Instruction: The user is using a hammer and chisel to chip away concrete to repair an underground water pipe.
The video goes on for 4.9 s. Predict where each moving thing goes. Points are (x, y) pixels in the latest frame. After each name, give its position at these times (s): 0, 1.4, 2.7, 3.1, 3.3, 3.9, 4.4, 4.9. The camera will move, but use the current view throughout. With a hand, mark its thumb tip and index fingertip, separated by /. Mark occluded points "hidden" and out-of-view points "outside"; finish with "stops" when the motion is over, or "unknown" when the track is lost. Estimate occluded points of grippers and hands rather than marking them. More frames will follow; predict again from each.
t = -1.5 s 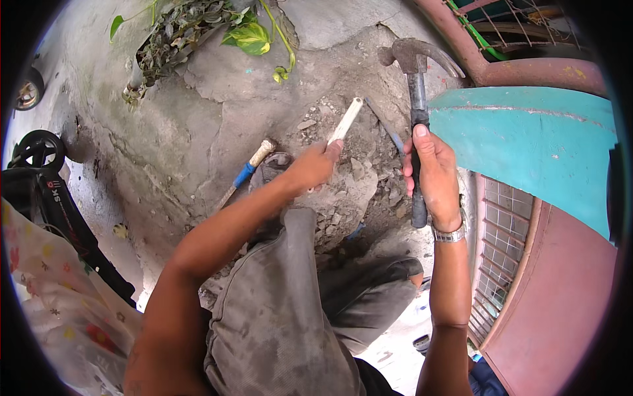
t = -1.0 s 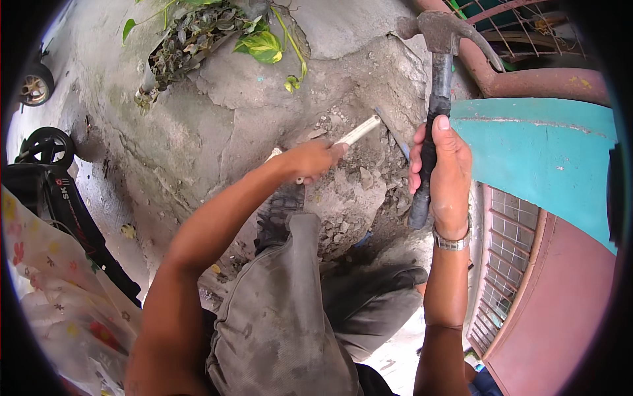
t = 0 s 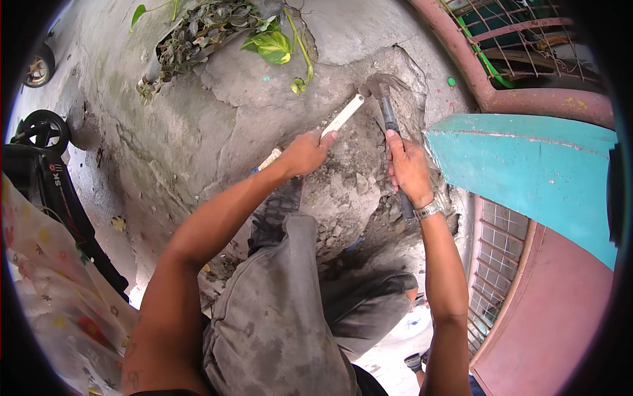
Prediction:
claw hammer with black grip: (392, 129) (366, 207) (370, 207) (375, 206) (400, 171) (402, 107) (418, 95) (402, 100)
short white plastic pipe: (329, 131) (335, 136) (349, 127) (343, 134) (340, 132) (347, 129) (335, 127) (342, 130)
left hand: (335, 133)/(322, 146) (332, 123)/(321, 147) (357, 128)/(339, 145) (355, 142)/(346, 166) (345, 126)/(338, 152) (353, 123)/(347, 147) (341, 122)/(335, 147) (348, 122)/(342, 147)
right hand: (391, 133)/(392, 160) (367, 203)/(354, 225) (375, 205)/(360, 224) (379, 207)/(365, 225) (395, 179)/(392, 194) (401, 117)/(411, 133) (411, 106)/(420, 127) (397, 108)/(408, 128)

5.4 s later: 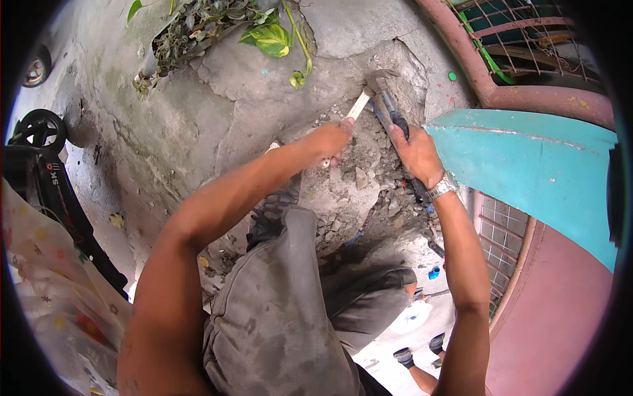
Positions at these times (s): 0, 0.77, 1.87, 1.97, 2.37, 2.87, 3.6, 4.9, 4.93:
claw hammer with black grip: (399, 123) (388, 133) (382, 210) (374, 212) (364, 220) (387, 206) (463, 157) (423, 133) (419, 137)
short white plastic pipe: (348, 123) (310, 147) (333, 134) (328, 114) (344, 131) (333, 132) (324, 130) stops
left hand: (350, 113)/(344, 137) (310, 157)/(312, 167) (338, 140)/(333, 162) (328, 117)/(326, 139) (353, 131)/(336, 148) (337, 136)/(331, 158) (330, 135)/(312, 144) (325, 133)/(315, 146) (326, 135)/(317, 147)
right hand: (393, 127)/(406, 140) (382, 137)/(391, 157) (378, 213)/(377, 230) (369, 216)/(368, 232) (359, 222)/(352, 237) (381, 213)/(375, 227) (414, 161)/(407, 177) (383, 155)/(388, 169) (382, 154)/(386, 167)

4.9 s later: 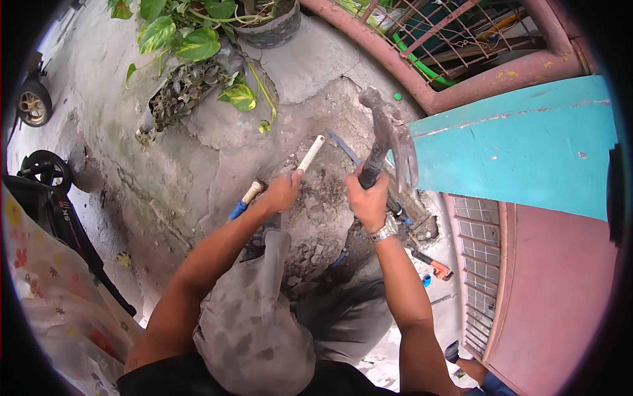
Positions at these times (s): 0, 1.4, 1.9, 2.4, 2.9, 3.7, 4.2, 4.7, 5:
claw hammer with black grip: (376, 158) (430, 141) (390, 140) (388, 178) (398, 159) (359, 160) (362, 193) (355, 174) (340, 180)
short white plastic pipe: (300, 169) (287, 149) (291, 147) (328, 196) (293, 143) (290, 144) (297, 157) stops
left hand: (301, 171)/(297, 183) (289, 147)/(284, 166) (293, 149)/(287, 164) (320, 192)/(308, 202) (295, 141)/(283, 153) (294, 144)/(279, 157) (300, 163)/(287, 163) stops
right hand: (346, 179)/(352, 190) (385, 149)/(370, 167) (359, 152)/(354, 169) (377, 189)/(363, 197) (386, 167)/(364, 180) (350, 166)/(338, 186) (353, 197)/(349, 215) (336, 181)/(339, 191) (328, 190)/(333, 196)

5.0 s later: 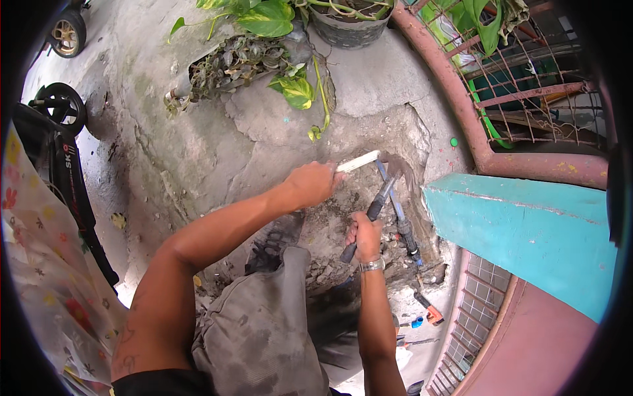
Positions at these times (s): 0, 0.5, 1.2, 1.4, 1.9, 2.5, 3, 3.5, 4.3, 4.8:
claw hammer with black grip: (375, 208) (387, 213) (386, 241) (452, 225) (413, 199) (382, 201) (380, 196) (369, 227) (385, 254) (427, 176)
short white plastic pipe: (340, 170) (338, 170) (331, 161) (332, 153) (332, 158) (330, 154) (324, 155) (327, 178) (360, 166) (362, 160)
left hand: (344, 176)/(329, 174) (341, 175)/(329, 173) (336, 165)/(318, 170) (337, 158)/(318, 165) (335, 163)/(320, 162) (331, 158)/(315, 161) (328, 157)/(310, 160) (332, 189)/(315, 185) (364, 162)/(350, 179) (369, 158)/(351, 176)
right hand: (359, 215)/(363, 223) (364, 218)/(368, 227) (373, 243)/(368, 256) (427, 230)/(412, 241) (388, 208)/(387, 224) (378, 204)/(377, 217) (368, 207)/(370, 221) (353, 243)/(356, 257) (375, 260)/(372, 268) (422, 176)/(421, 195)

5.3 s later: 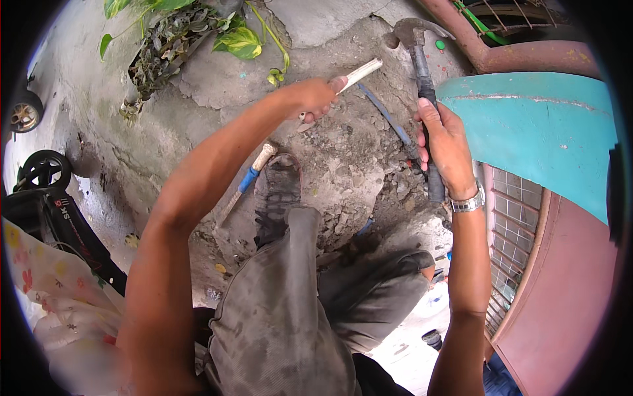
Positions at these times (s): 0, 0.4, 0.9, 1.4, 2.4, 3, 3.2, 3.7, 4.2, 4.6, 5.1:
claw hammer with black grip: (426, 96) (440, 146) (443, 105) (394, 163) (411, 150) (411, 153) (416, 156) (438, 90) (415, 85) (412, 103) (373, 129)
short white plastic pipe: (342, 85) (355, 110) (352, 108) (300, 127) (289, 137) (302, 134) (334, 118) (342, 110) (347, 114) (359, 122) (362, 119)
left hand: (353, 87)/(337, 106) (367, 107)/(351, 133) (354, 107)/(347, 132) (295, 130)/(309, 151) (285, 142)/(299, 159) (295, 139)/(308, 155) (326, 122)/(331, 140) (345, 108)/(342, 131) (351, 118)/(343, 129) (361, 126)/(357, 139) (360, 130)/(362, 140)
right hand: (420, 103)/(418, 127) (437, 161)/(429, 179) (431, 119)/(432, 134) (388, 167)/(401, 165) (402, 163)/(418, 163) (401, 164)/(416, 164) (410, 157)/(414, 166) (436, 97)/(427, 113) (406, 99)/(414, 117) (402, 107)/(418, 123) (372, 141)/(393, 144)

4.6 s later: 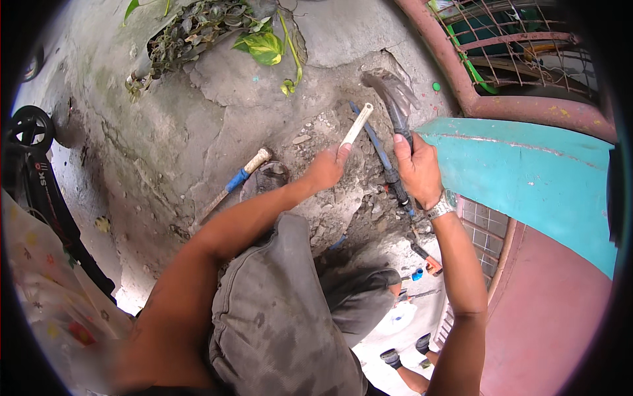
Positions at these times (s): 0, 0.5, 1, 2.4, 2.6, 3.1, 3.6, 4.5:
claw hammer with black grip: (403, 134) (365, 151) (396, 134) (416, 124) (410, 124) (410, 112) (396, 174) (336, 216)
short white plastic pipe: (347, 143) (350, 141) (348, 147) (357, 167) (339, 125) (340, 127) (324, 123) (279, 167)
left hand: (349, 147)/(342, 158) (347, 151)/(346, 160) (349, 148)/(347, 160) (358, 160)/(345, 184) (341, 124)/(338, 148) (339, 129)/(335, 148) (329, 123)/(328, 149) (286, 175)/(278, 180)
right hand: (394, 135)/(404, 151) (362, 161)/(379, 167) (392, 132)/(402, 145) (414, 121)/(412, 150) (410, 126)/(404, 152) (402, 112)/(403, 137) (389, 178)/(385, 195) (377, 149)/(380, 155)

